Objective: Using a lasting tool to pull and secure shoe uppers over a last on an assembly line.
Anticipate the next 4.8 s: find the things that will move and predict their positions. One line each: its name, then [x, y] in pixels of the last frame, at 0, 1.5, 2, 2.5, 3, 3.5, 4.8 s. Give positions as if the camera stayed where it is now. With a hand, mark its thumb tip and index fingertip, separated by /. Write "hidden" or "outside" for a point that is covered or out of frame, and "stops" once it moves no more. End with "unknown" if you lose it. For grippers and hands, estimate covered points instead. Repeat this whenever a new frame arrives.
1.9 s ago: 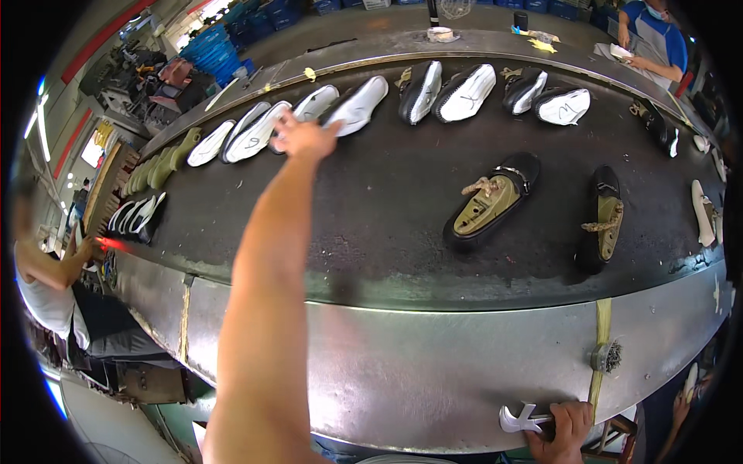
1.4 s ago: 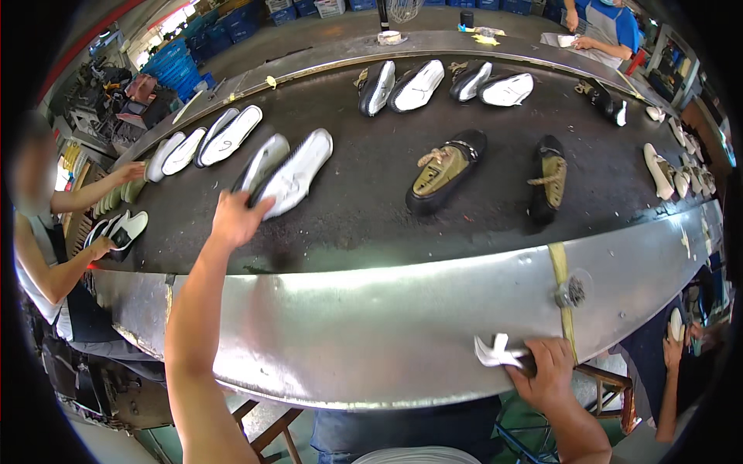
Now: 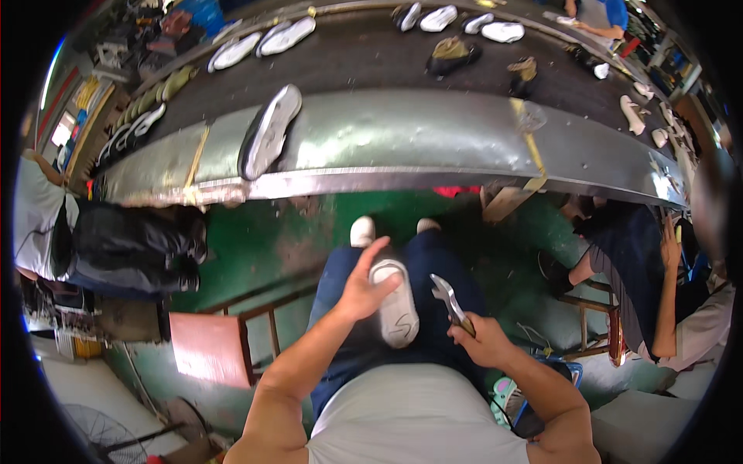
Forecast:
metal lasting pliers: [452, 304] [435, 300] [438, 278] [441, 278] [458, 297] [439, 328] [448, 312]
black loafer with white insole marked 5: [395, 303] [408, 313] [414, 308] [412, 307] [420, 311] [426, 308] [425, 304]
left hand: [397, 279]/[385, 243] [410, 278]/[413, 259] [418, 283]/[421, 255] [402, 307]/[420, 286] [405, 336]/[407, 297] [406, 343]/[396, 300] [413, 317]/[412, 292]
right hand: [452, 332]/[453, 322] [446, 331]/[450, 327] [442, 296]/[447, 299] [428, 306]/[440, 296] [458, 323]/[466, 312] [462, 341]/[456, 314] [461, 321]/[465, 314]

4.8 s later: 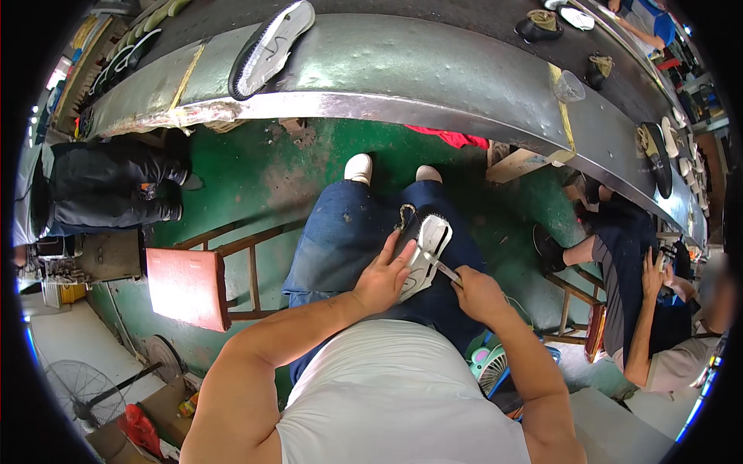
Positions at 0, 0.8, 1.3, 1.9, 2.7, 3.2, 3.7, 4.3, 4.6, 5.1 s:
metal lasting pliers: [442, 268] [432, 245] [430, 277] [465, 271] [424, 267] [444, 257] [421, 237] [422, 285] [415, 286] [428, 301]
black loafer with white insole marked 5: [420, 255] [412, 258] [415, 254] [413, 231] [404, 257] [405, 253] [409, 257] [407, 256] [402, 258] [412, 260]
left hand: [405, 268]/[408, 240] [395, 277]/[383, 250] [399, 298]/[391, 242] [435, 202]/[431, 178] [385, 240]/[398, 235] [407, 234]/[402, 223] [418, 244]/[403, 229] [417, 246]/[412, 240] [412, 246]/[409, 241] [412, 276]/[393, 238]
right hand: [455, 281]/[461, 273] [438, 265]/[449, 267] [434, 288]/[444, 286] [455, 294]/[454, 280] [431, 287]/[443, 285] [444, 276]/[438, 281] [434, 246]/[444, 253] [440, 303]/[439, 277] [435, 296]/[439, 287] [442, 316]/[451, 313]

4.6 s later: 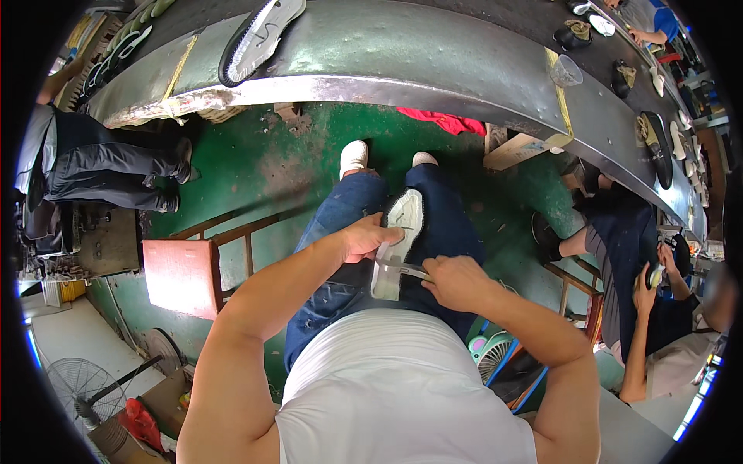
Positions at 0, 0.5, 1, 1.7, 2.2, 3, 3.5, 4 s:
metal lasting pliers: [410, 271] [424, 288] [420, 298] [421, 254] [445, 252] [444, 242] [470, 225] [472, 194]
black loafer with white insole marked 5: [397, 244] [410, 245] [408, 238] [404, 239] [391, 73] outside stops
black loafer with white insole marked 5: [262, 38] [262, 38] [262, 38] [262, 38] [262, 38] [261, 37] [397, 231] [432, 258]
left hand: [407, 231]/[404, 226] [406, 261]/[388, 223] [404, 255]/[386, 219] [399, 283]/[377, 222] [365, 106]/[361, 69] [286, 11]/[274, 11] [418, 209]/[408, 169] [410, 277]/[414, 240]
right hand: [430, 282]/[435, 273] [438, 303]/[447, 300] [441, 308]/[445, 302] [424, 265]/[433, 271] [450, 263]/[441, 274] [450, 249]/[437, 264] [463, 238]/[456, 245] [455, 223]/[461, 219]

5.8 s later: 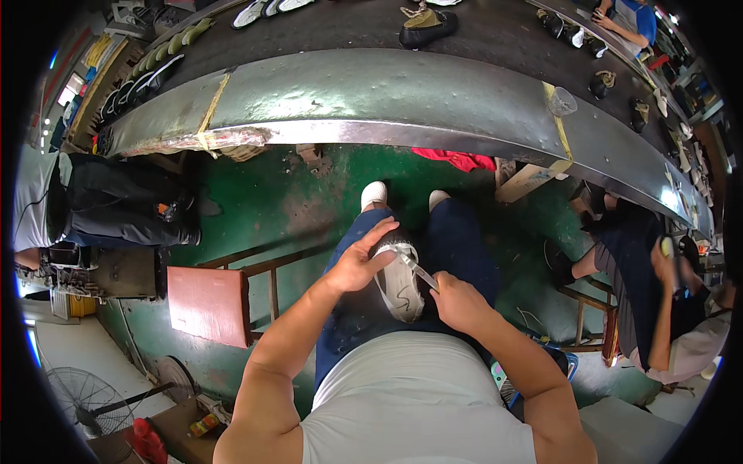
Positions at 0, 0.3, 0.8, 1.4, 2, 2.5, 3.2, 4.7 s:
metal lasting pliers: [420, 271] [430, 274] [491, 263] [467, 265] [463, 238] [469, 258] [453, 297] [449, 276]
black loafer with white insole marked 5: [398, 278] [406, 279] [432, 276] [433, 302] [438, 288] [433, 279] [447, 279] [436, 276]
left hand: [394, 253]/[398, 224] [407, 246]/[402, 221] [433, 313]/[432, 266] [430, 335]/[434, 282] [437, 314]/[423, 255] [418, 260]/[423, 273] [423, 290]/[429, 273] [420, 298]/[407, 266]
right hand: [431, 291]/[437, 281] [440, 302]/[442, 291] [469, 299]/[472, 273] [447, 291]/[446, 279] [451, 259]/[447, 257] [447, 283]/[457, 269] [477, 320]/[478, 306] [452, 295]/[458, 296]

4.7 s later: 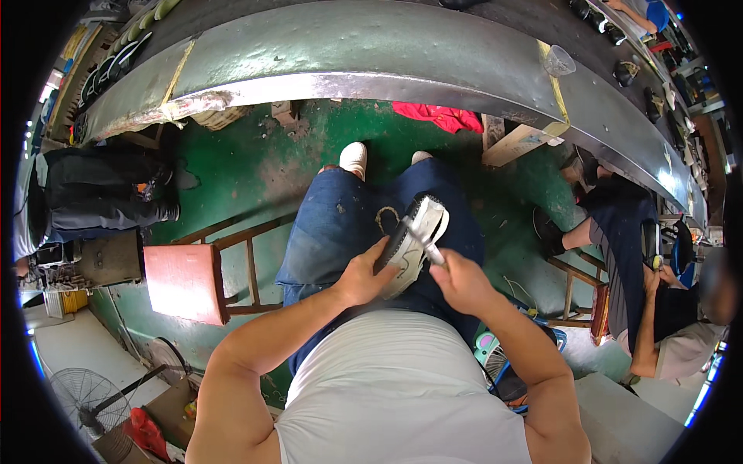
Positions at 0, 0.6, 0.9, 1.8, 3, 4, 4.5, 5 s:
metal lasting pliers: [427, 246] [468, 254] [456, 255] [425, 239] [425, 212] [436, 279] [443, 293] [433, 263]
black loafer with white insole marked 5: [412, 246] [412, 221] [408, 237] [407, 242] [406, 238] [413, 243] [407, 237] [414, 238]
left hand: [396, 270]/[382, 235] [433, 199]/[418, 169] [400, 242]/[396, 206] [388, 216]/[401, 218] [419, 223]/[395, 213] [419, 234]/[396, 214] [406, 247]/[379, 207] [414, 285]/[382, 220]
right hand: [430, 268]/[437, 267] [456, 279]/[454, 268] [456, 284]/[452, 277] [436, 257]/[447, 257] [433, 224]/[449, 232] [446, 298]/[451, 290] [456, 313]/[466, 309] [440, 279]/[450, 280]

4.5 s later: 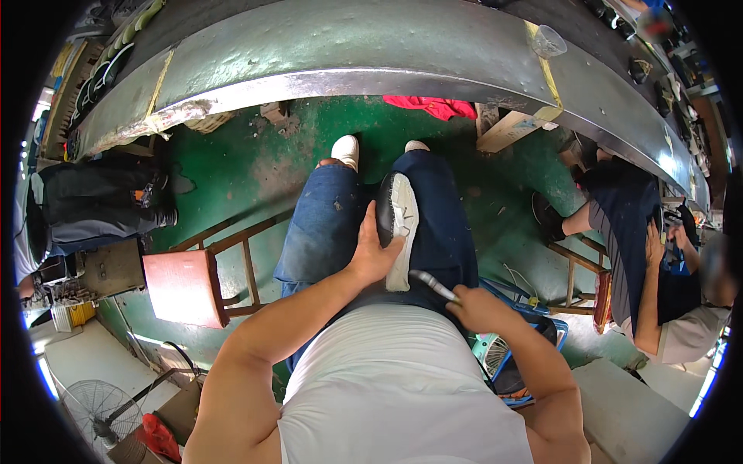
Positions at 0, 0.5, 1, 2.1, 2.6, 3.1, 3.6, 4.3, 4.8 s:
metal lasting pliers: [437, 287] [423, 258] [491, 166] [503, 64] [496, 64] [484, 45] [463, 141] [420, 183] [431, 178]
black loafer with white insole marked 5: [397, 231] [404, 232] [375, 195] outside stops
black loafer with white insole marked 2: outside outside outside outside outside [289, 7] [284, 53] [381, 238] [378, 237]
black loafer with white insole marked 2: outside outside outside outside outside [241, 37] [245, 48] stops
left hand: [396, 240]/[367, 201] [405, 279]/[370, 214] [358, 233]/[360, 179] outside outside [242, 37]/[216, 52] [322, 25]/[293, 12] [379, 210]/[383, 168] [382, 208]/[375, 174]
right hand: [449, 307]/[460, 302] [430, 274]/[442, 274] [496, 193]/[503, 174] [509, 78]/[526, 60] [501, 76]/[520, 57] [492, 62]/[509, 46] [471, 163]/[481, 139] [403, 221]/[412, 198] [424, 218]/[427, 200]

